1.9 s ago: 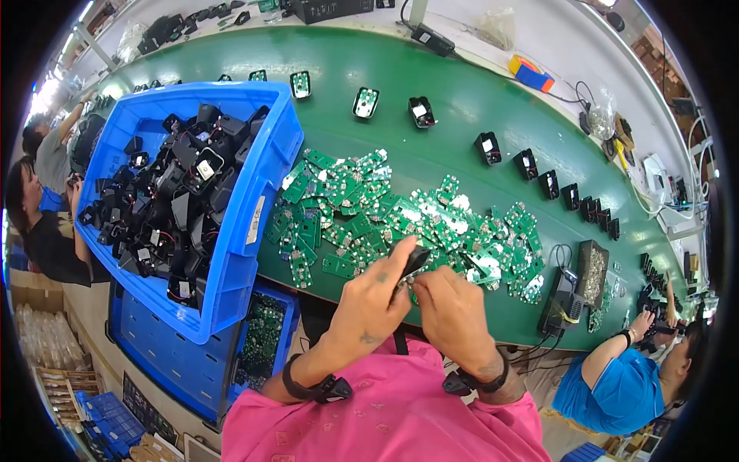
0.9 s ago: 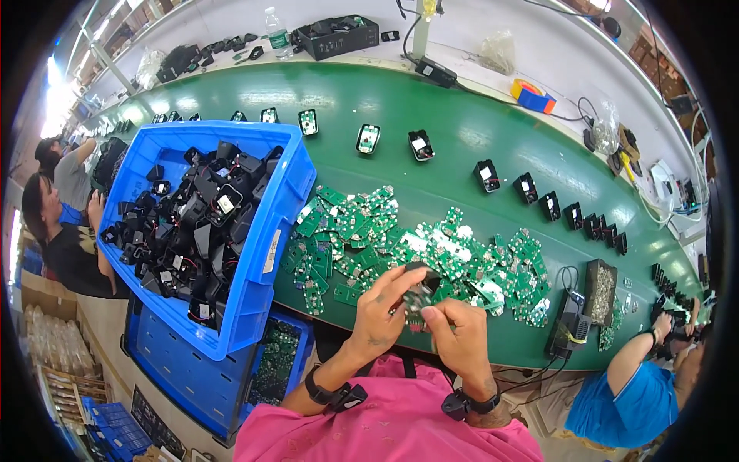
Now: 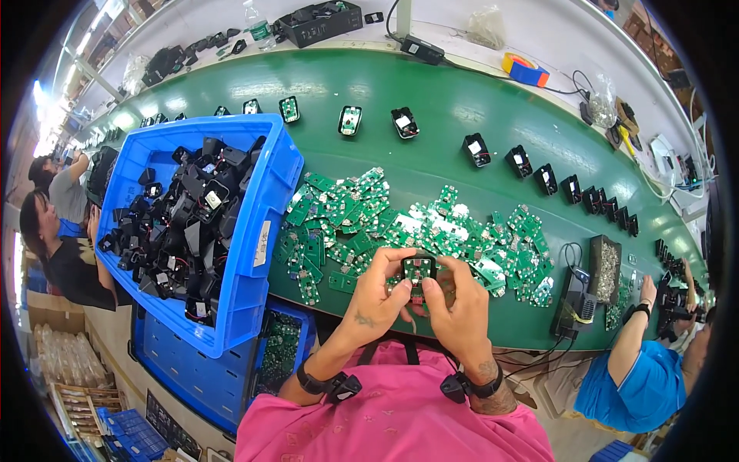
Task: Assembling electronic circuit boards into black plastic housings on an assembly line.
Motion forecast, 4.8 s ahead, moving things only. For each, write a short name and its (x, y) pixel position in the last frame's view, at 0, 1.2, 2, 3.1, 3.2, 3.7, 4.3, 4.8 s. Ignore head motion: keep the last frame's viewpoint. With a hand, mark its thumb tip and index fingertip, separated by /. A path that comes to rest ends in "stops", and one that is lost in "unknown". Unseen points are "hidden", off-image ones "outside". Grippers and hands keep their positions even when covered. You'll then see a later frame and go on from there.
black plastic housing: (418, 275) (412, 239) (446, 122) (411, 133) (416, 133) (399, 121) (353, 118) (353, 118)
green circuit board: (418, 274) (412, 237) (445, 124) (412, 134) (416, 133) (399, 120) (353, 117) (353, 117)
black plastic housing: (404, 122) (404, 122) (404, 122) (404, 122) (404, 122) (359, 107) (321, 238) (349, 257)
green circuit board: hidden hidden hidden hidden hidden hidden (378, 177) (378, 207)
left hand: (406, 282)/(407, 249) (409, 255)/(414, 228) (429, 126)/(429, 122) (424, 144)/(430, 150) (416, 137)/(414, 132) (374, 123)/(348, 108) (345, 260)/(332, 227) (370, 280)/(363, 232)
right hand: (435, 278)/(440, 272) (422, 257)/(426, 220) (458, 190)/(468, 136) (435, 167)/(432, 146) (436, 163)/(432, 145) (415, 136)/(416, 120) (383, 191)/(370, 170) (391, 208)/(396, 205)

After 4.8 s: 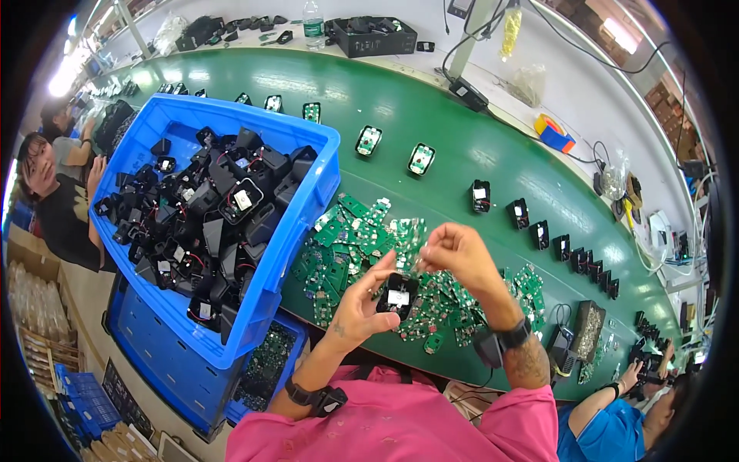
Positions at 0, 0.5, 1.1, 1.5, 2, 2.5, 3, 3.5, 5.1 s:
black plastic housing: (397, 297) (404, 302) (408, 320) (428, 297) (432, 313) (426, 305) (426, 305) (441, 315) (429, 296)
green circuit board: (410, 245) (443, 264) (456, 301) (461, 318) (445, 315) (419, 310) (425, 313) (440, 326) (431, 314)
left hand: (400, 317)/(396, 267) (417, 327)/(401, 280) (419, 343)/(423, 303) (441, 326)/(440, 315) (446, 341)/(436, 284) (418, 322)/(425, 284) (420, 321)/(426, 287) (424, 335)/(442, 296) (418, 327)/(429, 287)
right hand: (423, 248)/(427, 247) (458, 265)/(458, 264) (463, 285)/(453, 290) (451, 313)/(445, 329) (460, 304)/(452, 310) (436, 303)/(442, 310) (432, 316)/(427, 312) (441, 337)/(442, 333) (435, 322)/(434, 322)

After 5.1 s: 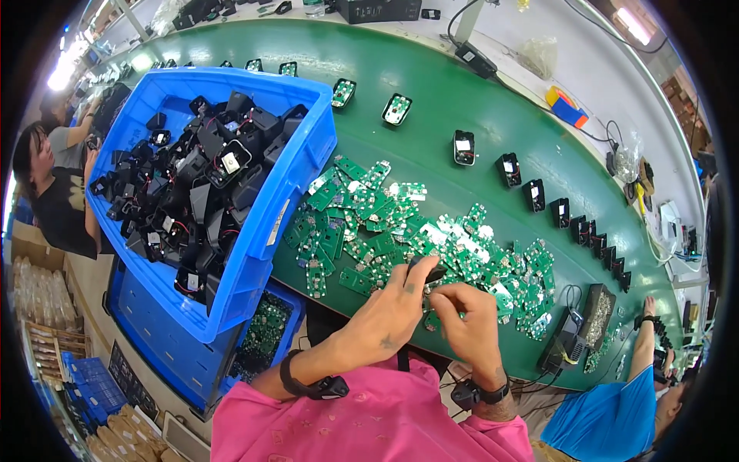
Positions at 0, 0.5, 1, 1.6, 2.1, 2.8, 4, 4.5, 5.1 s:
black plastic housing: (427, 270) (421, 281) (431, 307) (433, 290) (426, 280) (420, 289) (435, 260) (398, 126) (388, 116)
green circuit board: (430, 290) (424, 292) (436, 325) (432, 324) (418, 301) (418, 288) (435, 257) (398, 125) (388, 115)
black plastic housing: (463, 148) (463, 148) (463, 148) (463, 148) (463, 148) (463, 148) (463, 148) (463, 148) (440, 172)
left hand: (416, 304)/(428, 260) (422, 302)/(423, 250) (429, 321)/(452, 282) (429, 293)/(447, 256) (401, 300)/(422, 258) (408, 294)/(416, 265) (420, 257)/(433, 235) (387, 127)/(393, 106) (444, 194)/(434, 151)
right hand: (434, 299)/(433, 300) (448, 290)/(444, 291) (462, 303)/(467, 322) (439, 301)/(445, 317) (426, 310)/(432, 325) (426, 291)/(433, 287) (441, 270)/(454, 242) (442, 322)/(445, 306) (469, 219)/(485, 219)

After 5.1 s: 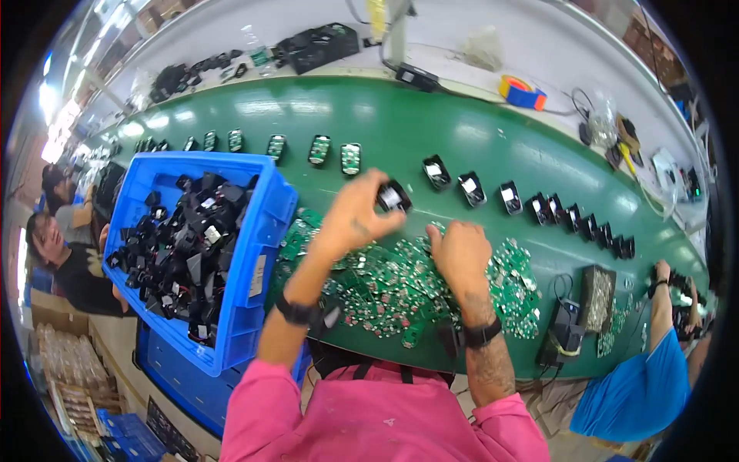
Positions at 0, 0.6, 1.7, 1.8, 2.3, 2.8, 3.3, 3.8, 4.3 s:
black plastic housing: (393, 198) (343, 291) (367, 291) (368, 289) (376, 292) (377, 293) (380, 291) (373, 285) (373, 284)
green circuit board: hidden (435, 232) (375, 297) (374, 296) (375, 304) (382, 298) stops
left hand: (397, 218)/(383, 180) (366, 313)/(338, 266) (374, 316)/(369, 267) (371, 309)/(366, 267) (376, 312)/(376, 271) (377, 314)/(374, 274) (380, 317)/(380, 276) (373, 312)/(369, 268) (374, 311)/(369, 266)
right hand: (435, 233)/(452, 229) (443, 225)/(437, 238) (392, 281)/(399, 289) (392, 287)/(397, 285) (376, 305)/(374, 300) (390, 305)/(393, 301) (383, 310)/(383, 306) (388, 308)/(385, 304) (392, 304)/(392, 302)

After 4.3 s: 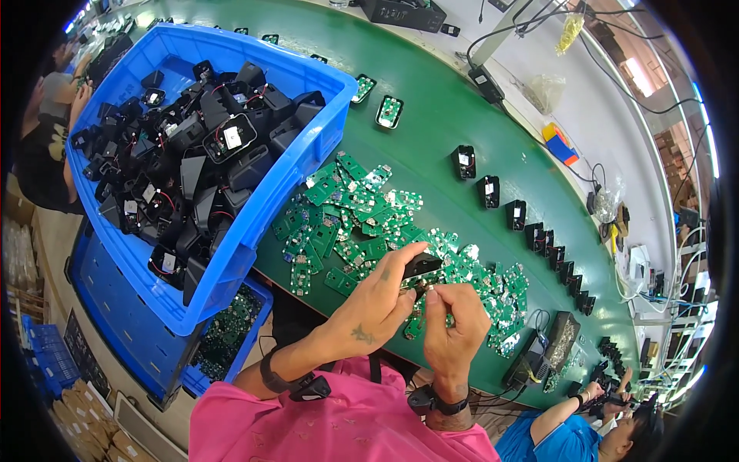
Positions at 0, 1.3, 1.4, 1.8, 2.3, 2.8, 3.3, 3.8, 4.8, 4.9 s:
black plastic housing: (421, 267) (396, 260) (397, 255) (409, 268) (415, 266) (400, 271) (397, 268) (404, 274) (387, 280) (387, 281)
green circuit board: (420, 283) (405, 268) (402, 267) (418, 278) (409, 281) (400, 276) (399, 268) (404, 275) (387, 276) (387, 278)
left hand: (409, 295)/(419, 245) (390, 292)/(401, 246) (392, 288)/(402, 242) (400, 293)/(421, 254) (388, 283)/(408, 250) (382, 292)/(399, 253) (387, 284)/(396, 251) (388, 284)/(399, 256) (381, 284)/(385, 259) (382, 284)/(387, 258)
right hand: (432, 293)/(433, 292) (406, 275)/(413, 281) (404, 276)/(406, 286) (423, 271)/(427, 293) (408, 289)/(414, 301) (406, 280)/(410, 293) (404, 277)/(410, 286) (406, 281)/(415, 299) (399, 285)/(401, 260) (398, 285)/(399, 259)

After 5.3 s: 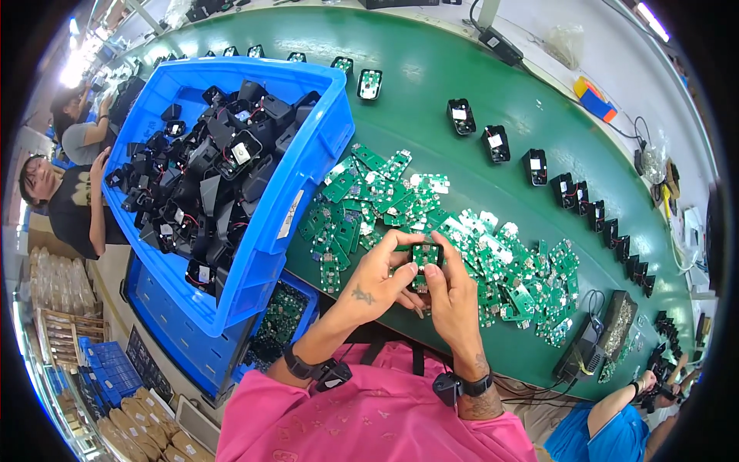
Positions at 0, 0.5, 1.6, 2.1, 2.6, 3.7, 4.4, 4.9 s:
black plastic housing: (426, 262) (436, 246) (397, 87) stops
green circuit board: (426, 260) (435, 244) (397, 86) stops
black plastic housing: (461, 117) (461, 117) (452, 101) (395, 238) (405, 253) (411, 250) (422, 252) (429, 260)
green circuit board: hidden hidden hidden (446, 169) (461, 184) (457, 267) (429, 261) (431, 273)
left hand: (413, 266)/(420, 242) (423, 250)/(432, 222) (456, 121)/(442, 93) (403, 248)/(414, 215) (417, 259)/(432, 270) (436, 279)/(435, 269) (427, 272)/(433, 230) (425, 279)/(429, 237)
right hand: (429, 269)/(433, 239) (440, 247)/(442, 220) (458, 213)/(469, 208) (453, 164)/(464, 167) (474, 168)/(471, 181) (461, 247)/(452, 265) (452, 252)/(458, 243) (437, 274)/(434, 270)

